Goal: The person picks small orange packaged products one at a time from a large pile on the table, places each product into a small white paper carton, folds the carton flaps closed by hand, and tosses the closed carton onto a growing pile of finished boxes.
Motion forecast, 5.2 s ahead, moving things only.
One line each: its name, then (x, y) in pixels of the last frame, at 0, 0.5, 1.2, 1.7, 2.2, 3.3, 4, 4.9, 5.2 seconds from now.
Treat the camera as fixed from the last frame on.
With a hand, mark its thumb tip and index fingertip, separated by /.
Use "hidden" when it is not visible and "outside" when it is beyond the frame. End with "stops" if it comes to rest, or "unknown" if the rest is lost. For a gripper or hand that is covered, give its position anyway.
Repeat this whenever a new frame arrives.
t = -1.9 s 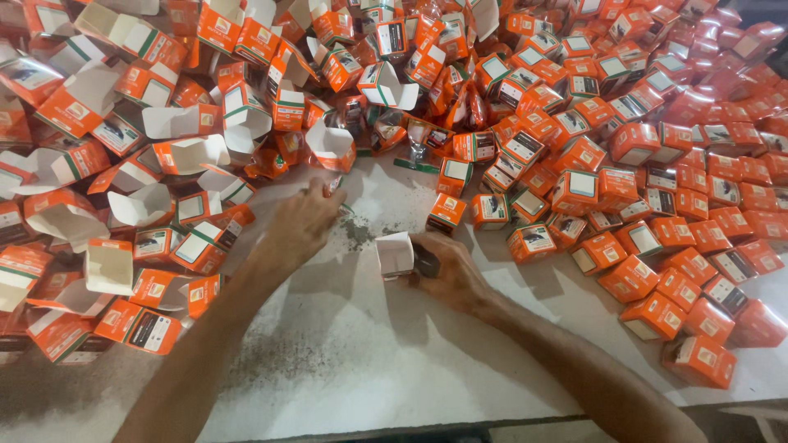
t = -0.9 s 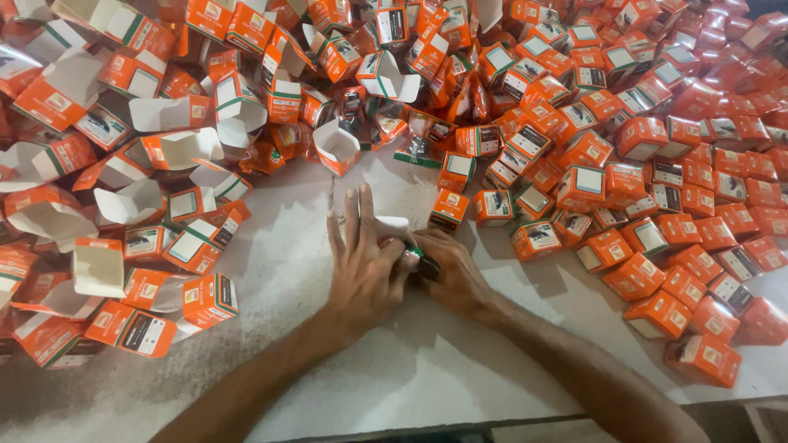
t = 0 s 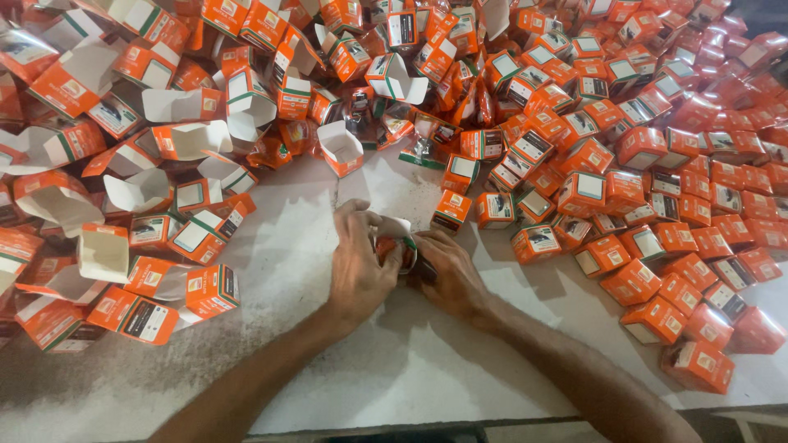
small orange carton: (394, 242) (389, 246) (396, 254) (401, 253) (398, 261) hidden hidden hidden hidden
small orange carton: (340, 148) (340, 148) (340, 148) (340, 148) (340, 148) (415, 231) (404, 250) (402, 241) (398, 244)
orange and green plastic product packet: hidden hidden hidden hidden hidden hidden (343, 216) (410, 251) (395, 249)
left hand: (397, 246)/(380, 221) (389, 254)/(388, 241) (394, 267)/(399, 243) (388, 263)/(393, 255) (387, 279)/(396, 267) (354, 216)/(370, 187) (352, 236)/(342, 212) (412, 252)/(411, 241) (396, 249)/(385, 220)
right hand: (411, 280)/(406, 238) (412, 278)/(400, 238) (408, 275)/(415, 245) (411, 275)/(420, 246) (402, 281)/(406, 235) (407, 262)/(423, 214) (404, 279)/(407, 246) (407, 278)/(405, 241) (412, 278)/(411, 238)

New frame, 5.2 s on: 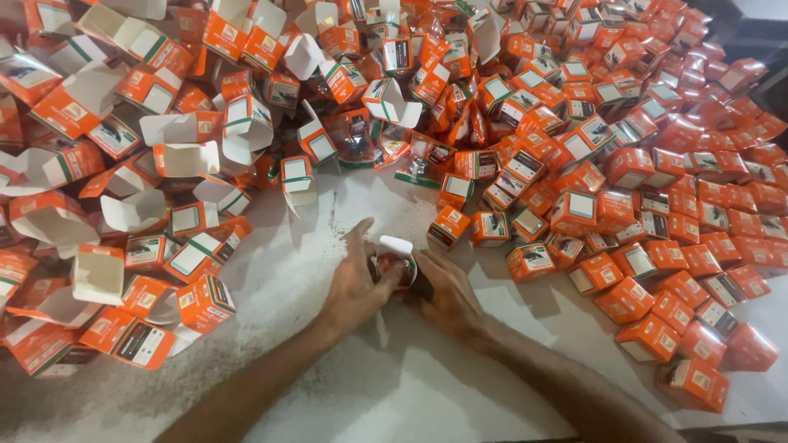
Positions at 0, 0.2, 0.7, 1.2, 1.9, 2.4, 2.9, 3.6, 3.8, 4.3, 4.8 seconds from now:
small orange carton: (394, 262) (396, 266) (394, 268) (402, 277) (400, 273) (549, 158) stops
small orange carton: (297, 180) (297, 180) (297, 180) (297, 180) (297, 180) (304, 178) (395, 265) (402, 274) (403, 260) stops
orange and green plastic product packet: (422, 162) (422, 162) (422, 162) (422, 162) (422, 162) (422, 162) (422, 162) (373, 264) (403, 276) (405, 274) (394, 267)
left hand: (392, 267)/(381, 238) (391, 260)/(393, 253) (387, 265)/(390, 264) (391, 294)/(401, 266) (394, 302)/(398, 282) (317, 206)/(303, 175) (382, 169)/(395, 137) (372, 271)/(368, 264) (390, 292)/(402, 270) (408, 287)/(401, 263) (393, 264)/(379, 236)
right hand: (408, 295)/(406, 256) (404, 294)/(410, 251) (403, 294)/(398, 261) (409, 295)/(418, 263) (402, 293)/(402, 249) (410, 267)/(432, 220) (396, 285)/(404, 246) (404, 294)/(404, 265) (411, 291)/(407, 264) (410, 294)/(407, 254) (396, 294)/(402, 255)

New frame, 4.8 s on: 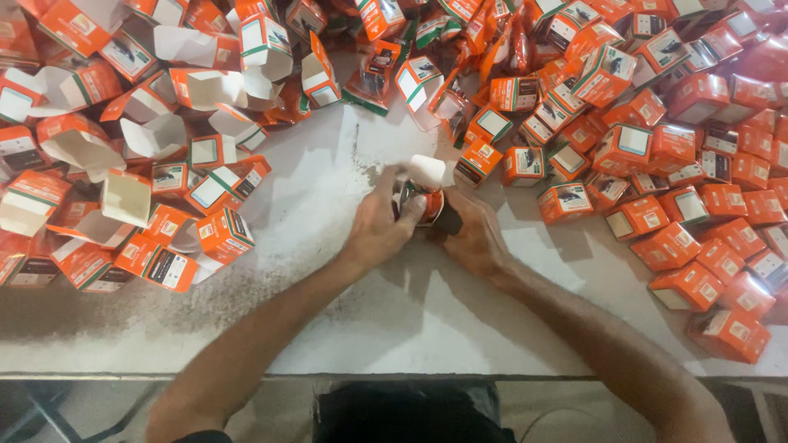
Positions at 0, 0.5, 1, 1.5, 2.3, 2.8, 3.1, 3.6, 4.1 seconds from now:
small orange carton: (422, 197) (418, 202) (427, 201) (419, 208) (420, 225) (511, 73) stops
small orange carton: (420, 86) (420, 86) (420, 86) (420, 86) (420, 86) (426, 80) (423, 110) (463, 173) (437, 194)
orange and green plastic product packet: hidden hidden hidden hidden (457, 117) (457, 117) (457, 117) (465, 120) (393, 135)
left hand: (417, 202)/(403, 173) (408, 203)/(411, 193) (409, 198)/(406, 190) (408, 214)/(423, 195) (420, 248)/(406, 235) (424, 115)/(436, 65) (422, 84)/(413, 43) (454, 129)/(469, 104) (397, 147)/(401, 116)
right hand: (419, 232)/(427, 192) (428, 232)/(428, 195) (428, 232)/(430, 196) (428, 232)/(422, 203) (417, 242)/(420, 175) (490, 152)/(520, 113) (486, 166)/(522, 115) (453, 201)/(474, 155) (440, 222)/(448, 187)

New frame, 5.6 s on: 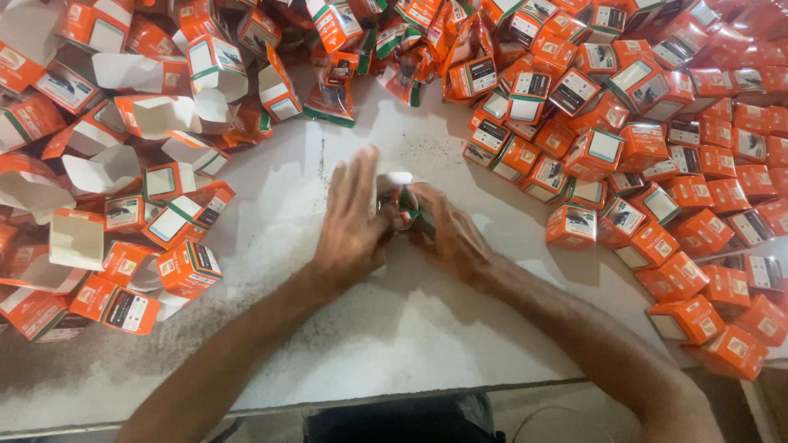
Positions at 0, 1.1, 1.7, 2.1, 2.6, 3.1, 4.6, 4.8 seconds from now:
small orange carton: (396, 201) (397, 220) (399, 217) (447, 117) (441, 124) stops
small orange carton: (278, 90) (278, 90) (278, 90) (283, 83) (404, 184) (397, 195) (389, 202) (395, 204)
orange and green plastic product packet: (331, 92) (331, 92) (331, 92) (331, 92) (342, 89) (363, 193) (386, 209) hidden
left hand: (388, 218)/(388, 200) (395, 233)/(398, 198) (399, 239)/(390, 223) (288, 111)/(288, 82) (362, 82)/(342, 56) (357, 201)/(358, 187) (385, 198)/(384, 192) (386, 213)/(395, 193)
right hand: (408, 236)/(415, 188) (411, 236)/(414, 200) (403, 239)/(403, 187) (412, 201)/(438, 141) (407, 213)/(417, 168) (407, 222)/(405, 180) (402, 228)/(400, 205) (411, 228)/(412, 197)

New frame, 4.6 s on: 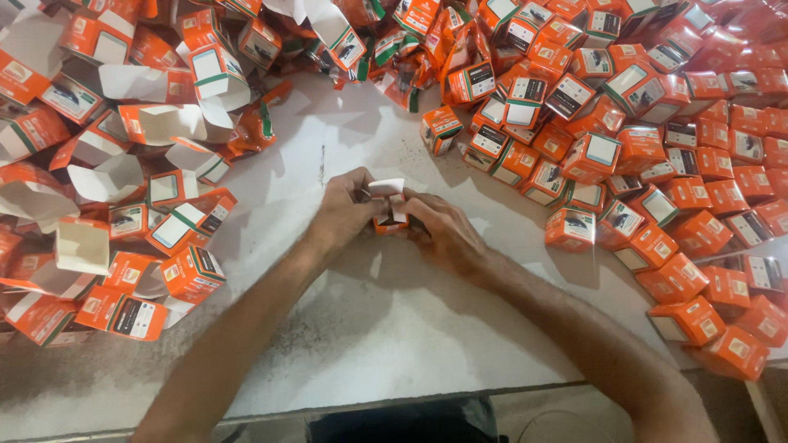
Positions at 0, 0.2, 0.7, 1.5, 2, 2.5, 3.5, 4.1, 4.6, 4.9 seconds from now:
small orange carton: (389, 207) (395, 209) (399, 212) (396, 212) (396, 219) (494, 106) stops
small orange carton: (218, 75) (218, 75) (218, 75) (218, 75) (218, 75) (318, 110) (409, 209) (403, 209) (392, 210) (394, 212)
orange and green plastic product packet: hidden hidden hidden hidden hidden hidden (378, 223) (403, 221) (392, 216) (391, 216)
left hand: (386, 203)/(384, 197) (386, 218)/(395, 198) (390, 222)/(389, 216) (391, 220)/(384, 214) (379, 239)/(383, 227) (298, 129)/(311, 107) (360, 242)/(366, 229) (404, 233)/(402, 214) (392, 204)/(382, 194) (382, 214)/(391, 203)
right hand: (402, 233)/(400, 209) (411, 232)/(412, 202) (407, 230)/(416, 196) (405, 235)/(398, 189) (414, 233)/(394, 191) (398, 223)/(421, 165) (410, 238)/(409, 194) (406, 248)/(413, 203) (407, 242)/(416, 192) (410, 244)/(402, 205)

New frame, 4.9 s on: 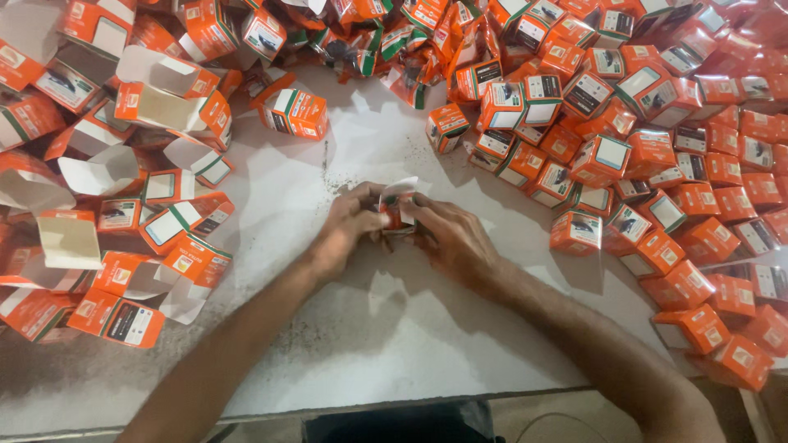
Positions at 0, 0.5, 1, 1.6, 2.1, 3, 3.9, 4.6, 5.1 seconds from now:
small orange carton: (396, 210) (399, 215) (405, 216) (451, 154) hidden hidden hidden hidden hidden
small orange carton: (297, 113) (297, 113) (297, 113) (297, 113) (442, 177) (406, 199) (387, 202) (389, 211) (387, 214)
orange and green plastic product packet: hidden hidden hidden hidden hidden (331, 136) (391, 223) (390, 214) hidden
left hand: (384, 212)/(393, 200) (389, 214)/(396, 196) (395, 232)/(402, 218) (353, 176)/(336, 141) (404, 187)/(427, 133) (332, 179)/(344, 143) (396, 244)/(397, 212) (392, 204)/(387, 203) (380, 204)/(383, 205)
right hand: (412, 242)/(405, 203) (415, 243)/(406, 207) (416, 241)/(427, 204) (449, 178)/(470, 135) (442, 185)/(440, 151) (412, 224)/(417, 179) (408, 243)/(397, 203) (406, 239)/(410, 191) (405, 239)/(396, 207)

